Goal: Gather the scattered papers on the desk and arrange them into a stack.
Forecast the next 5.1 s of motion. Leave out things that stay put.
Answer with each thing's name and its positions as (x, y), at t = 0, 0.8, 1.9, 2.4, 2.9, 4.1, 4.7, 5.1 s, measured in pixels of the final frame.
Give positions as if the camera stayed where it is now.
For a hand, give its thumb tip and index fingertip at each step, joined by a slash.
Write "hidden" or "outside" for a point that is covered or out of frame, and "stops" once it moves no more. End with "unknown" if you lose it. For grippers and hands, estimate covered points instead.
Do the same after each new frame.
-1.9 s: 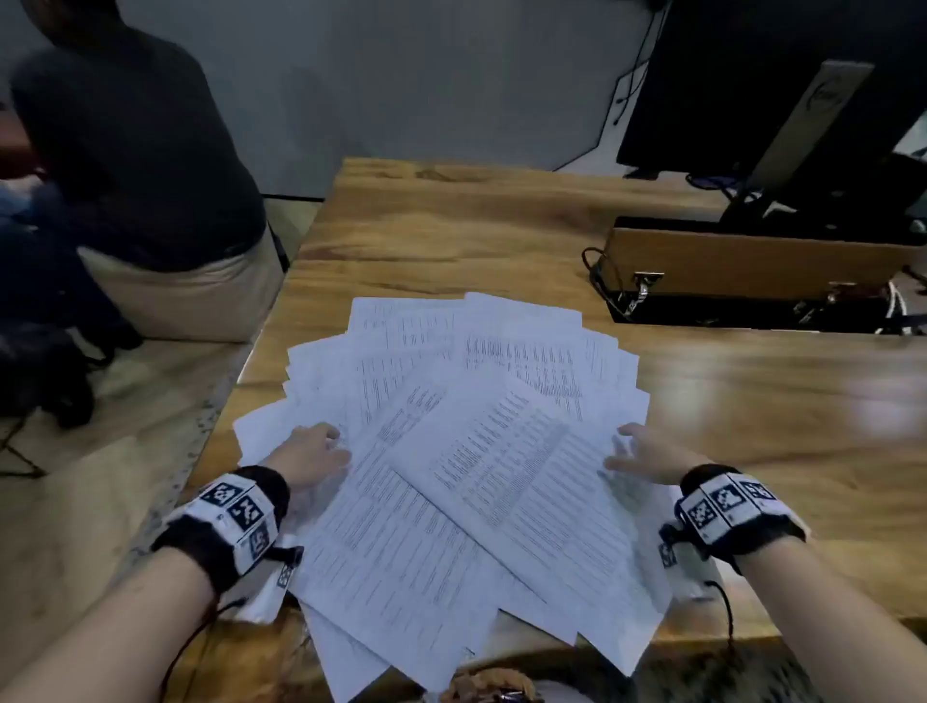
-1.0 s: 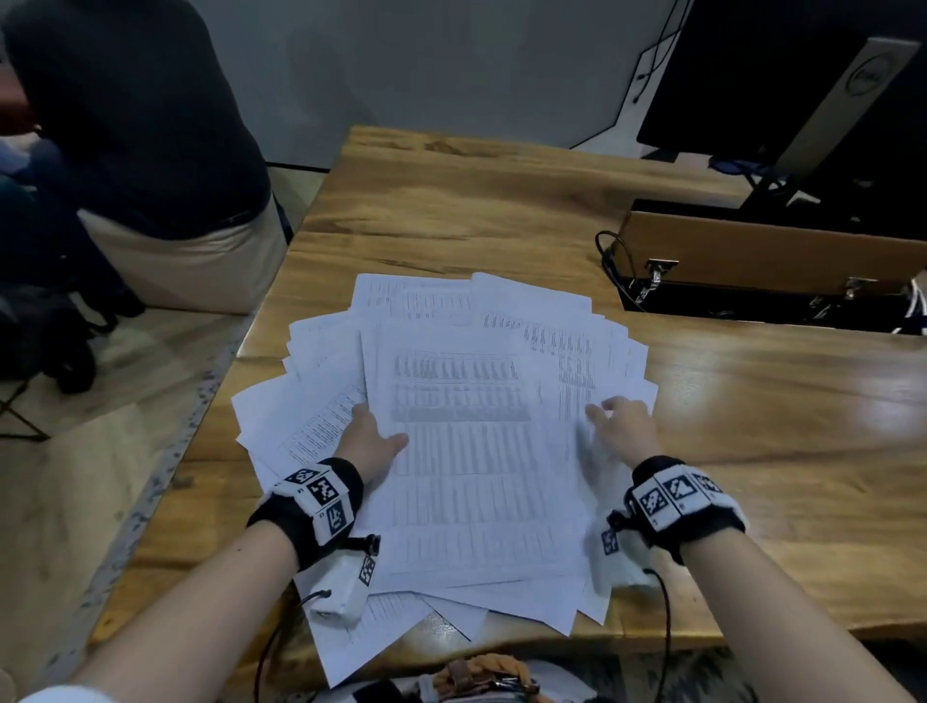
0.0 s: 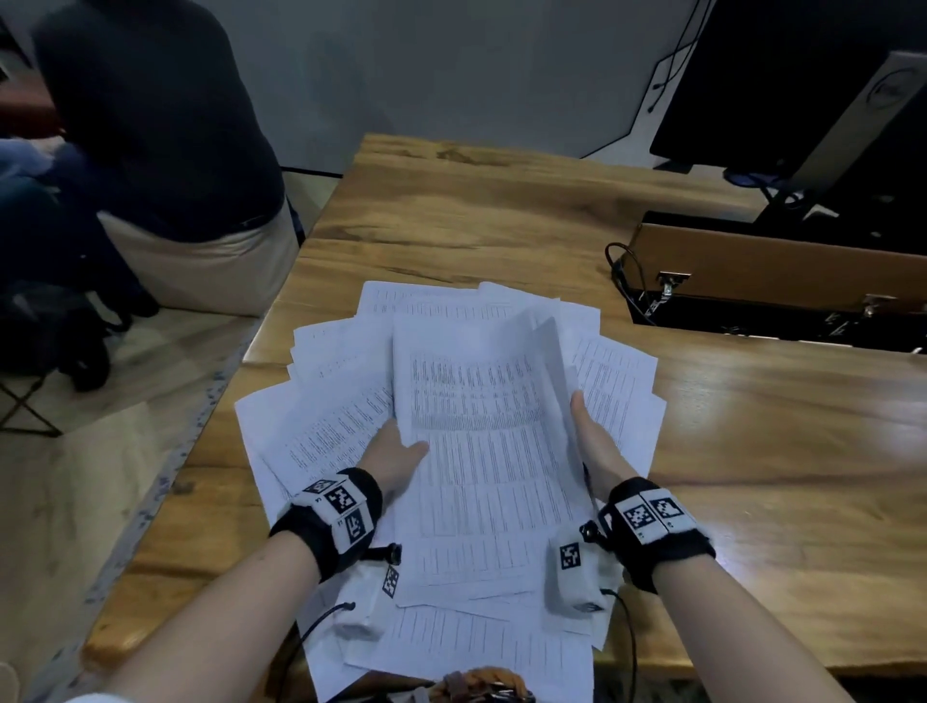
stack of printed white papers: (471, 461) (457, 455) (485, 443) (469, 460) (428, 458) (442, 440) (451, 452) (447, 449)
left hand: (425, 438)/(412, 419) (377, 417)/(385, 421) (348, 398)/(355, 404) (403, 400)/(370, 404) (347, 434)/(316, 449) (360, 409)/(362, 409) (385, 425)/(377, 421) (372, 427)/(370, 423)
right hand: (572, 390)/(546, 420) (571, 428)/(568, 438) (562, 428)/(555, 420) (524, 427)/(537, 430) (583, 438)/(627, 464) (575, 417)/(572, 418) (583, 394)/(585, 397) (582, 435)/(594, 437)

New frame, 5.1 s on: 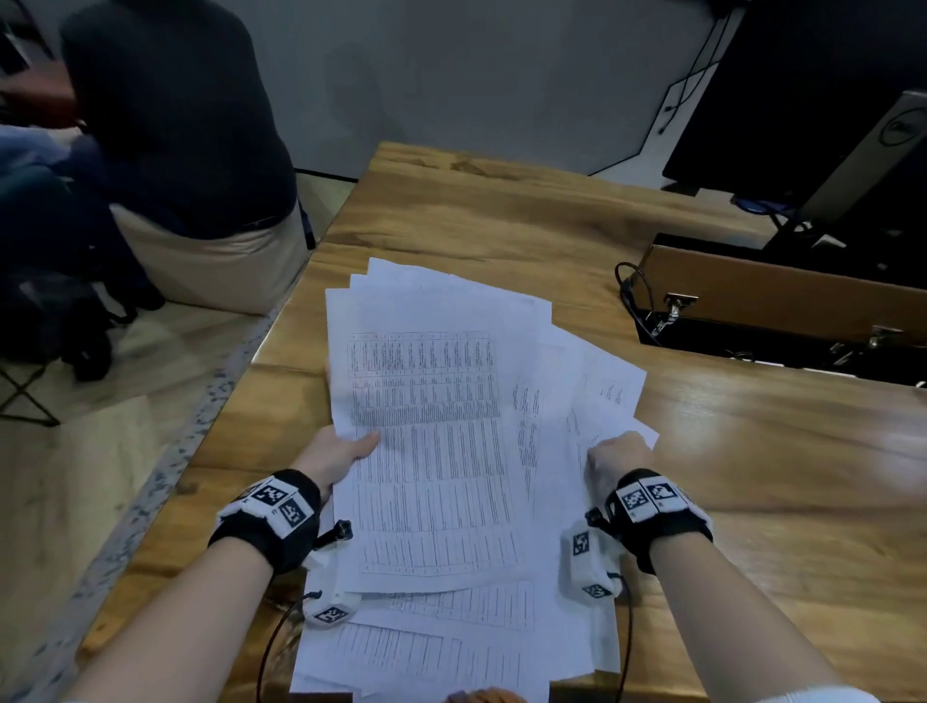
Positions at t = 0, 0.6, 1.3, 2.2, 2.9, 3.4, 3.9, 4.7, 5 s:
stack of printed white papers: (452, 461) (455, 471) (464, 463) (471, 470) (466, 465) (483, 470) (473, 466) (472, 472) (459, 469)
left hand: (379, 436)/(377, 431) (379, 437)/(375, 432) (395, 423)/(391, 419) (397, 434)/(387, 409) (361, 412)/(357, 407) (372, 415)/(378, 426) (381, 418)/(375, 420) (380, 428)/(362, 433) (390, 414)/(392, 405)
right hand: (587, 453)/(598, 456) (582, 464)/(630, 482) (579, 428)/(571, 432) (592, 438)/(577, 443) (553, 431)/(557, 429) (580, 447)/(575, 446) (587, 435)/(571, 437) (574, 434)/(570, 423) (556, 432)/(548, 422)

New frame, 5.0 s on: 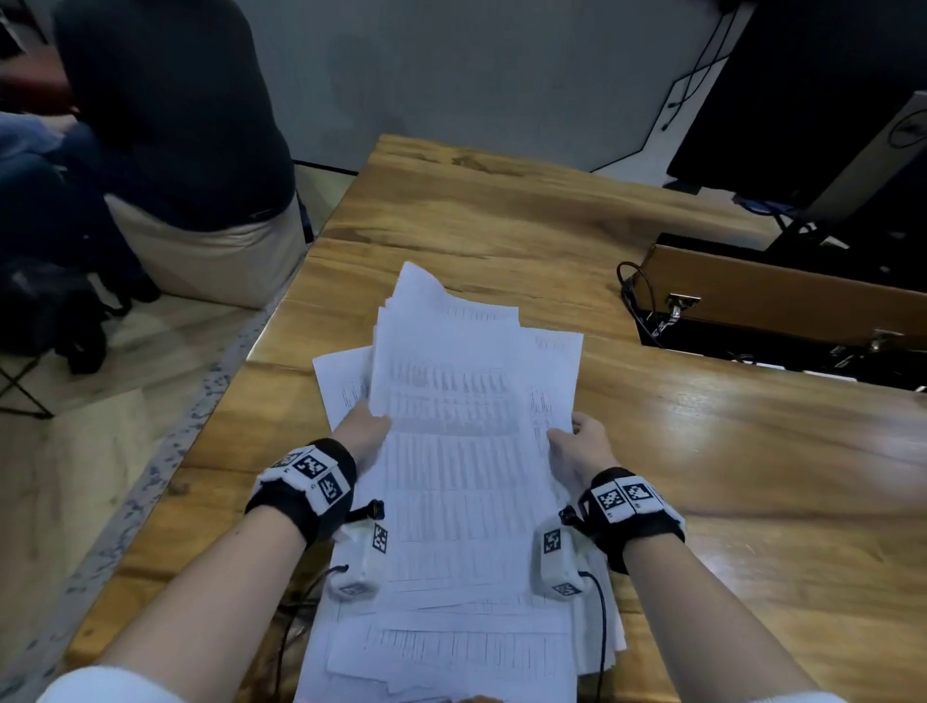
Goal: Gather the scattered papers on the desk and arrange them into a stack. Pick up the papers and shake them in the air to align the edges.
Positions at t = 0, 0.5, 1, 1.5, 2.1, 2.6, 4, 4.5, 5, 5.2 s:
stack of printed white papers: (456, 471) (453, 479) (454, 481) (457, 467) (541, 186) (552, 202) (539, 298) (531, 306) (527, 309) (541, 277)
left hand: (387, 416)/(390, 406) (371, 420)/(348, 410) (413, 430)/(400, 418) (400, 443)/(407, 418) (458, 224)/(444, 200) (442, 143)/(406, 100) (412, 97)/(436, 108) (481, 204)/(438, 163) (476, 261)/(464, 233) (475, 228)/(446, 197)
right hand: (555, 435)/(547, 424) (551, 435)/(544, 413) (541, 436)/(534, 411) (515, 436)/(517, 427) (606, 262)/(630, 234) (664, 208)/(683, 175) (633, 233)/(648, 208) (694, 169)/(691, 193) (587, 293)/(604, 269) (613, 268)/(636, 239)

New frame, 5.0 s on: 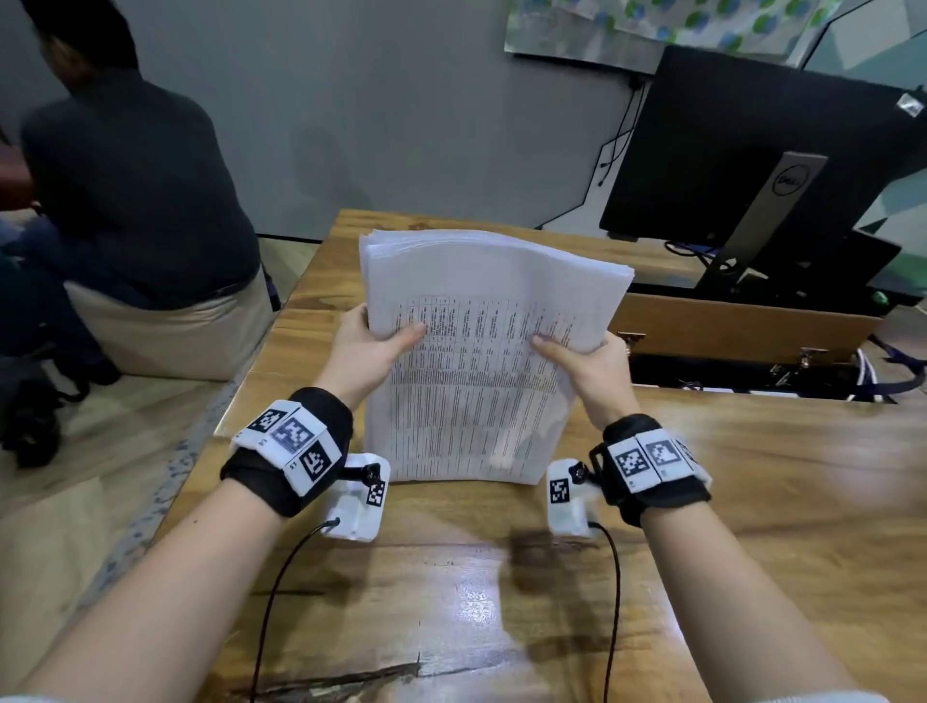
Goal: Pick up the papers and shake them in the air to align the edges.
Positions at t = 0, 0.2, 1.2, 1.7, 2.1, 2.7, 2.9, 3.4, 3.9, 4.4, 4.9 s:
stack of printed white papers: (478, 362) (486, 333) (433, 319) (492, 364) (479, 376) (471, 422) (468, 427) (470, 422) (469, 419) (481, 436) (475, 442)
left hand: (426, 324)/(415, 299) (421, 297)/(395, 271) (385, 340)/(383, 339) (365, 389)/(355, 365) (392, 396)/(373, 373) (380, 391)/(367, 381) (357, 351)/(361, 365) (352, 360)/(353, 372) (384, 410)/(366, 384) (391, 434)/(378, 404) (387, 437)/(375, 406)
right hand: (529, 343)/(542, 321) (548, 320)/(564, 293) (556, 413)/(564, 405) (584, 404)/(593, 386) (570, 405)/(587, 383) (568, 410)/(581, 397) (612, 358)/(609, 385) (607, 373)/(607, 375) (568, 408)/(583, 386) (578, 437)/(592, 410) (574, 446)/(584, 425)

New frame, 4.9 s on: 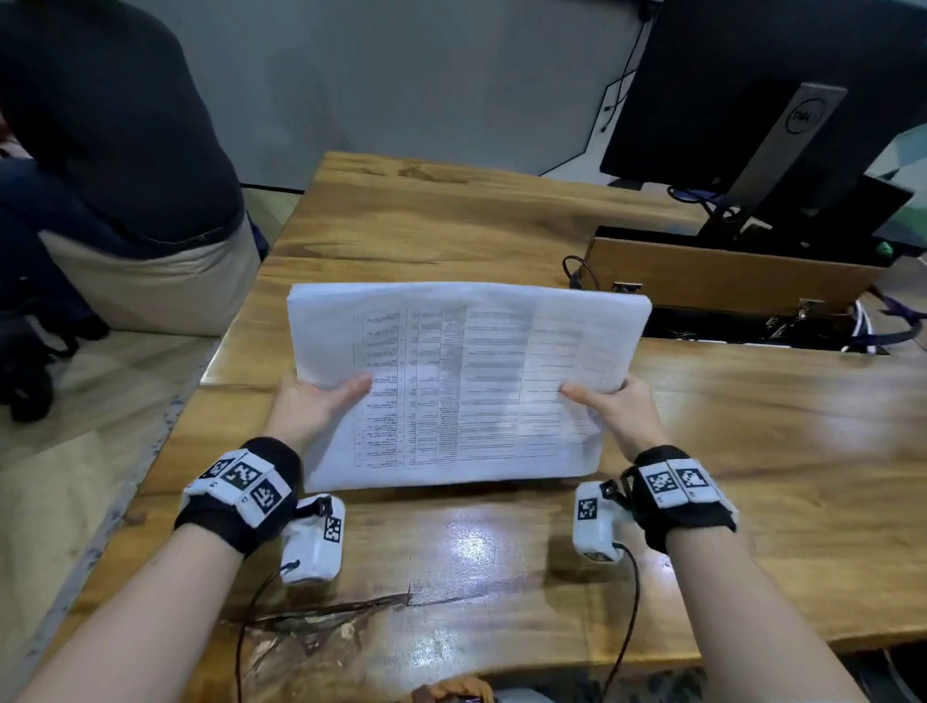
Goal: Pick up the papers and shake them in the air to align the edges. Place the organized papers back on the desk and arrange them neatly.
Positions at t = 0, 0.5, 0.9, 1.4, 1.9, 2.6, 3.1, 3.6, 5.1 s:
stack of printed white papers: (463, 386) (488, 279) (504, 311) (483, 313) (497, 312) (493, 322) (491, 323) (488, 331) (463, 360)
left hand: (373, 380)/(360, 349) (409, 349)/(403, 331) (415, 355)/(401, 311) (426, 333)/(416, 304) (437, 242)/(444, 209) (447, 230)/(457, 211) (455, 329)/(405, 305) (450, 368)/(431, 350) (396, 415)/(401, 417)
right hand: (564, 390)/(575, 370) (513, 345)/(514, 325) (536, 360)/(541, 330) (528, 350)/(536, 324) (566, 263)/(575, 238) (617, 212)/(611, 189) (524, 351)/(533, 325) (512, 404)/(516, 387) (531, 414)/(520, 426)

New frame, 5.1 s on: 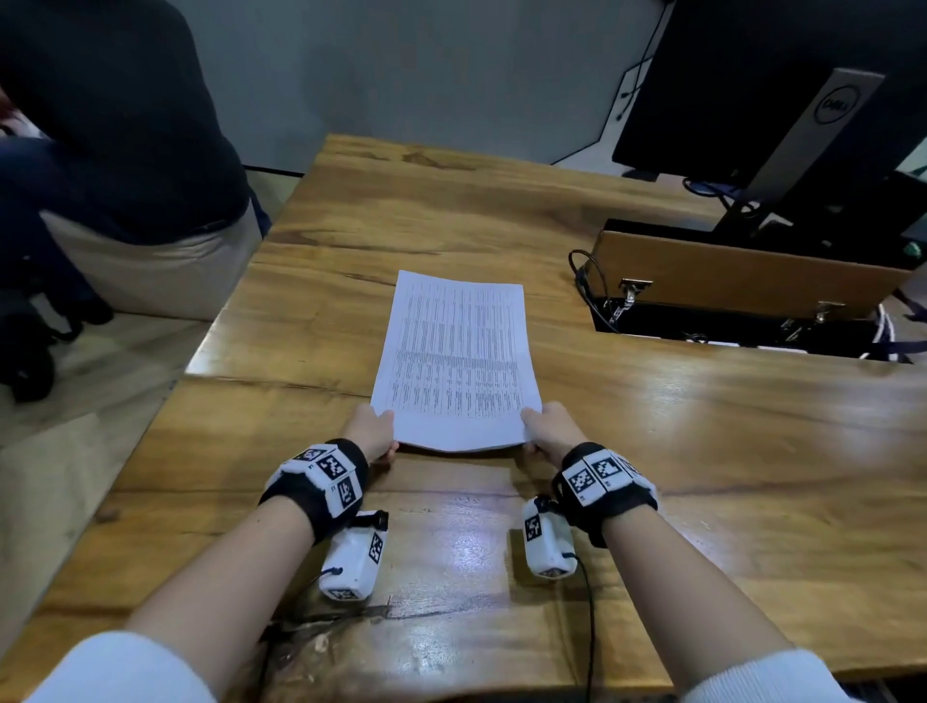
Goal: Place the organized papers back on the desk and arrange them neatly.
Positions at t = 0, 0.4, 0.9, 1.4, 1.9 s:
stack of printed white papers: (458, 358) (454, 330) stops
left hand: (386, 413)/(390, 416) (375, 383)/(379, 376) (376, 394)/(384, 378) (380, 396)/(385, 380) (369, 402)/(387, 393)
right hand: (527, 417)/(516, 429) (517, 375)/(517, 384) (534, 392)/(525, 394) (545, 398)/(532, 414) (544, 409)/(526, 414)

